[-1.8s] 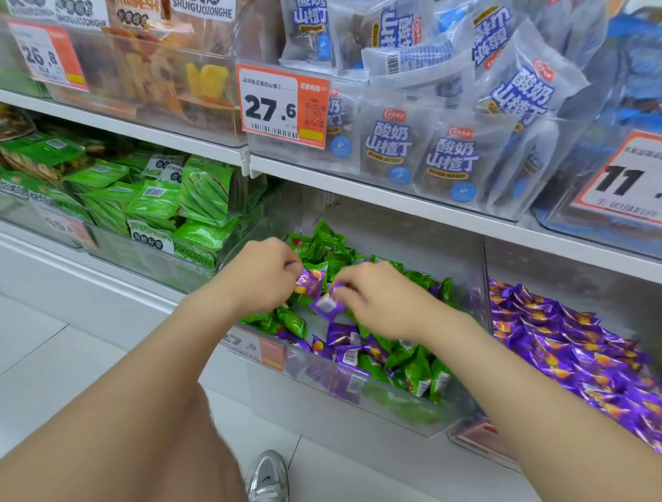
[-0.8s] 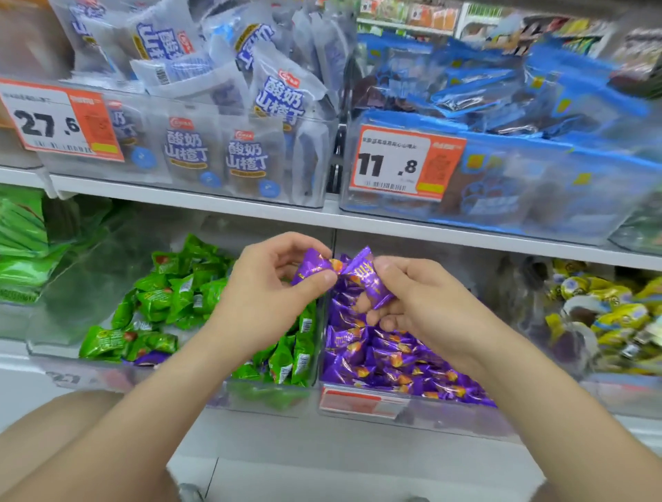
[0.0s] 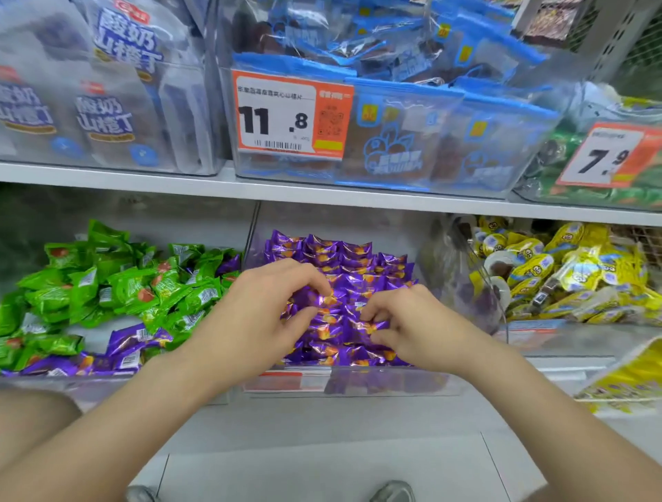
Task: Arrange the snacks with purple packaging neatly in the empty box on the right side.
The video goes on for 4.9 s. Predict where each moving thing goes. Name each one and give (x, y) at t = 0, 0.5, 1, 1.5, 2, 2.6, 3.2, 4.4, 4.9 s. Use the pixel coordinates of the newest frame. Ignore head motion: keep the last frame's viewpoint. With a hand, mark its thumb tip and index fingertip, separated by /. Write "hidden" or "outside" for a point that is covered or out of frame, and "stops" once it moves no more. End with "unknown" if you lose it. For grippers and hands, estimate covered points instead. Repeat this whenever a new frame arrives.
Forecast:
small purple snack packet: (319, 299) (337, 306) (376, 343) (373, 335) hidden hidden hidden hidden hidden
small purple snack packet: hidden hidden hidden hidden hidden (119, 358) (145, 281) (366, 355) hidden
small purple snack packet: hidden hidden hidden hidden hidden hidden (95, 287) (318, 296) (340, 321)
left hand: (313, 311)/(329, 296) (334, 308)/(345, 291) (328, 323)/(341, 321) (320, 320)/(334, 323) (114, 314)/(126, 323) (86, 371)/(87, 360) (94, 293)/(125, 271) (313, 295)/(342, 285) (330, 307)/(338, 298)
right hand: (372, 336)/(363, 322) (363, 288)/(353, 296) (384, 345)/(377, 330) (361, 337)/(364, 326) (190, 327)/(162, 334) (150, 353)/(89, 367) (154, 265)/(131, 265) (387, 358)/(376, 354) (371, 295)/(379, 316)

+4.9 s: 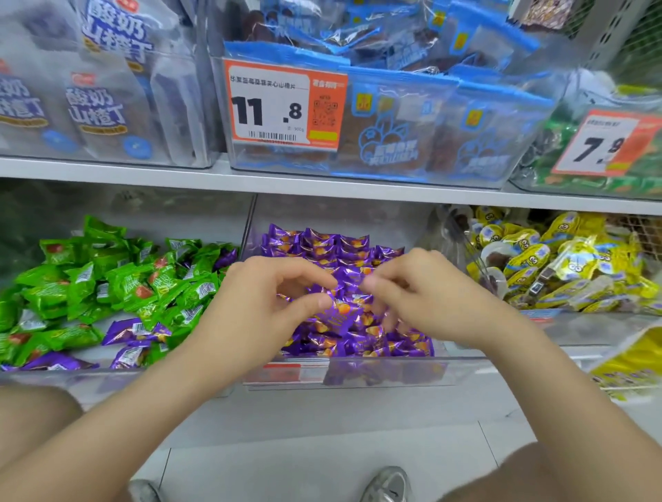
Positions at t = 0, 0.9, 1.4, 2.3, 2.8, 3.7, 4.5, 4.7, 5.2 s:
small purple snack packet: (337, 312) (386, 241) (378, 246) hidden hidden hidden hidden hidden hidden
small purple snack packet: (130, 357) (130, 357) (130, 357) (130, 357) (125, 327) (244, 248) (388, 255) (388, 256) hidden
small purple snack packet: hidden hidden hidden hidden (92, 354) (174, 254) (333, 267) (333, 266) (348, 257)
left hand: (327, 298)/(335, 288) (348, 297)/(352, 283) (334, 288)/(344, 283) (56, 364)/(60, 343) (62, 363)/(92, 347) (202, 264)/(191, 256) (345, 268)/(344, 253) (349, 272)/(343, 250) (347, 269)/(350, 249)
right hand: (368, 286)/(376, 306) (399, 248)/(392, 235) (384, 244)/(381, 231) (136, 339)/(104, 340) (121, 323)/(119, 322) (235, 237)/(234, 256) (392, 255)/(393, 244) (386, 259)/(387, 247) (351, 260)/(346, 252)

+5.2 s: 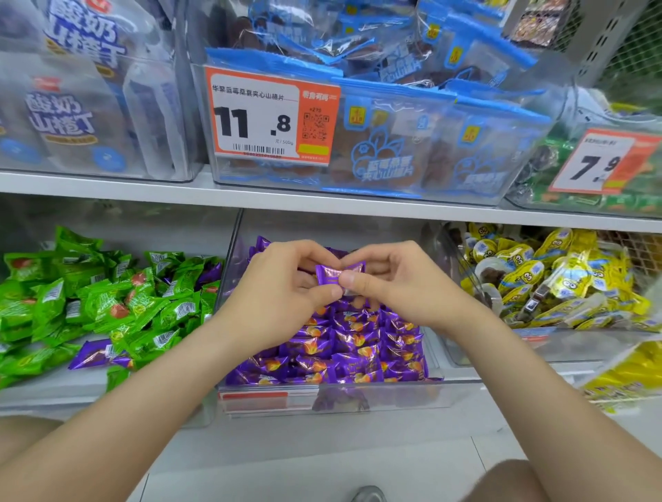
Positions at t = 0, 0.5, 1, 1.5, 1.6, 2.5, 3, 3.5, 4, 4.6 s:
small purple snack packet: (339, 275) (356, 289) (386, 259) (382, 264) (382, 265) hidden hidden hidden hidden hidden
small purple snack packet: (97, 355) (97, 355) (97, 355) (97, 355) (97, 355) (65, 360) (80, 354) (97, 287) (203, 272) (393, 282)
small purple snack packet: hidden hidden hidden hidden hidden hidden outside (26, 310) (157, 282) (309, 289)
left hand: (338, 289)/(342, 267) (347, 298)/(348, 270) (328, 300)/(336, 301) (328, 307)/(332, 310) (324, 306)/(330, 308) (8, 392)/outside (28, 374)/outside (13, 251)/(52, 306) (150, 263)/(167, 266) (310, 284)/(313, 281)
right hand: (342, 279)/(338, 269) (356, 293)/(348, 280) (400, 275)/(390, 264) (382, 276)/(377, 257) (386, 275)/(380, 247) (82, 360)/(82, 352) (93, 356)/(88, 346) (93, 275)/(67, 286) (198, 254)/(196, 269) (396, 287)/(396, 274)

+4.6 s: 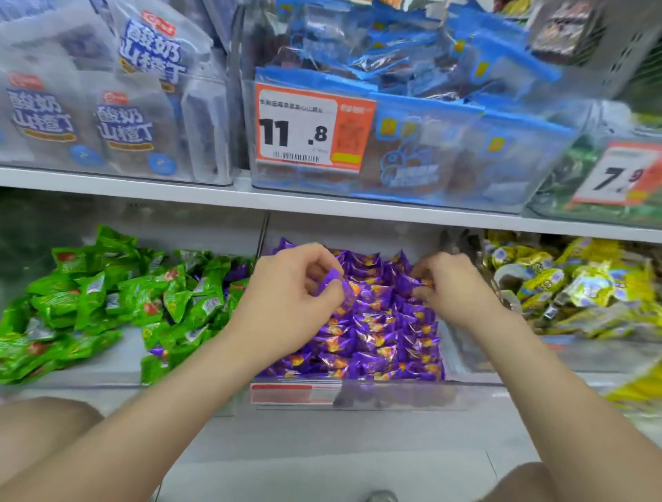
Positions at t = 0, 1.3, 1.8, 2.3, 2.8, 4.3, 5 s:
small purple snack packet: (336, 289) (406, 301) hidden hidden hidden hidden hidden
small purple snack packet: hidden hidden hidden hidden hidden (183, 316) (248, 264)
small purple snack packet: hidden hidden hidden hidden hidden (134, 272) (199, 250)
left hand: (336, 284)/(340, 281) (354, 320)/(361, 323) (336, 304)/(343, 306) (141, 367)/(162, 317) (176, 357)/(171, 324) (124, 275)/(139, 270) (203, 260)/(213, 245)
right hand: (415, 291)/(415, 278) (410, 302)/(409, 290) (395, 272)/(386, 268) (220, 324)/(204, 321) (191, 346)/(200, 268) (183, 319)/(179, 307) (256, 243)/(222, 229)

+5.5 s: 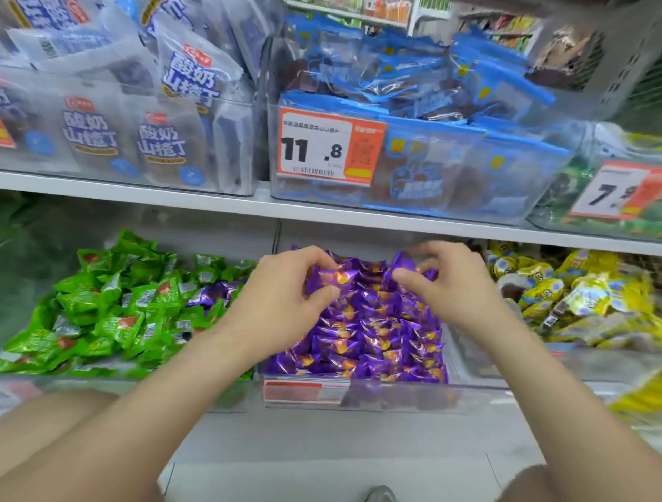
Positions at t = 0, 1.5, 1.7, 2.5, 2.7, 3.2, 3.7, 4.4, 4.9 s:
small purple snack packet: (332, 281) (416, 315) (412, 319) hidden hidden hidden hidden hidden hidden
small purple snack packet: hidden hidden hidden hidden hidden hidden (190, 263) (283, 271) (373, 277)
small purple snack packet: (205, 296) (205, 296) (205, 296) (205, 296) (209, 296) (188, 279) (148, 269) (223, 262) (300, 283)
left hand: (339, 286)/(337, 271) (363, 321)/(373, 319) (359, 327)/(369, 325) (177, 292)/(209, 282) (187, 301)/(222, 291) (187, 281)/(187, 283) (162, 273)/(156, 272) (246, 278)/(241, 255) (316, 295)/(320, 279)
right hand: (392, 274)/(403, 265) (416, 325)/(419, 312) (408, 332)/(408, 317) (245, 298)/(218, 298) (242, 295)/(231, 286) (248, 300)/(236, 294) (215, 261)/(189, 254) (282, 254)/(277, 269) (360, 280)/(360, 275)

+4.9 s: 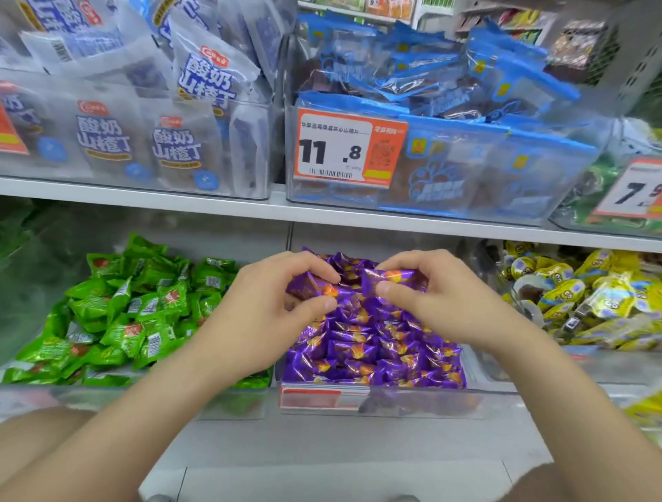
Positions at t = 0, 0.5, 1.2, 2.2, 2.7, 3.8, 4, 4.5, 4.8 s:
small purple snack packet: (391, 282) (436, 328) hidden hidden hidden hidden hidden hidden hidden
small purple snack packet: (318, 289) (373, 321) (382, 330) (438, 344) hidden hidden hidden hidden hidden
small purple snack packet: hidden hidden hidden hidden hidden (226, 317) (226, 317) (217, 342) (212, 298)
small purple snack packet: hidden hidden hidden hidden hidden (207, 327) (207, 327) (197, 331) (184, 295)
left hand: (334, 301)/(338, 284) (385, 333)/(386, 318) (404, 358)/(392, 314) (372, 343)/(382, 346) (214, 287)/(237, 284) (205, 331)/(214, 303) (203, 337)/(197, 323) (206, 354)/(187, 334) (196, 309)/(182, 301)
right hand: (378, 284)/(377, 279) (430, 347)/(436, 328) (394, 340)/(387, 322) (434, 353)/(429, 341) (288, 314)/(269, 311) (235, 363)/(239, 312) (236, 383)/(237, 327) (229, 370)/(231, 320) (215, 320)/(229, 291)

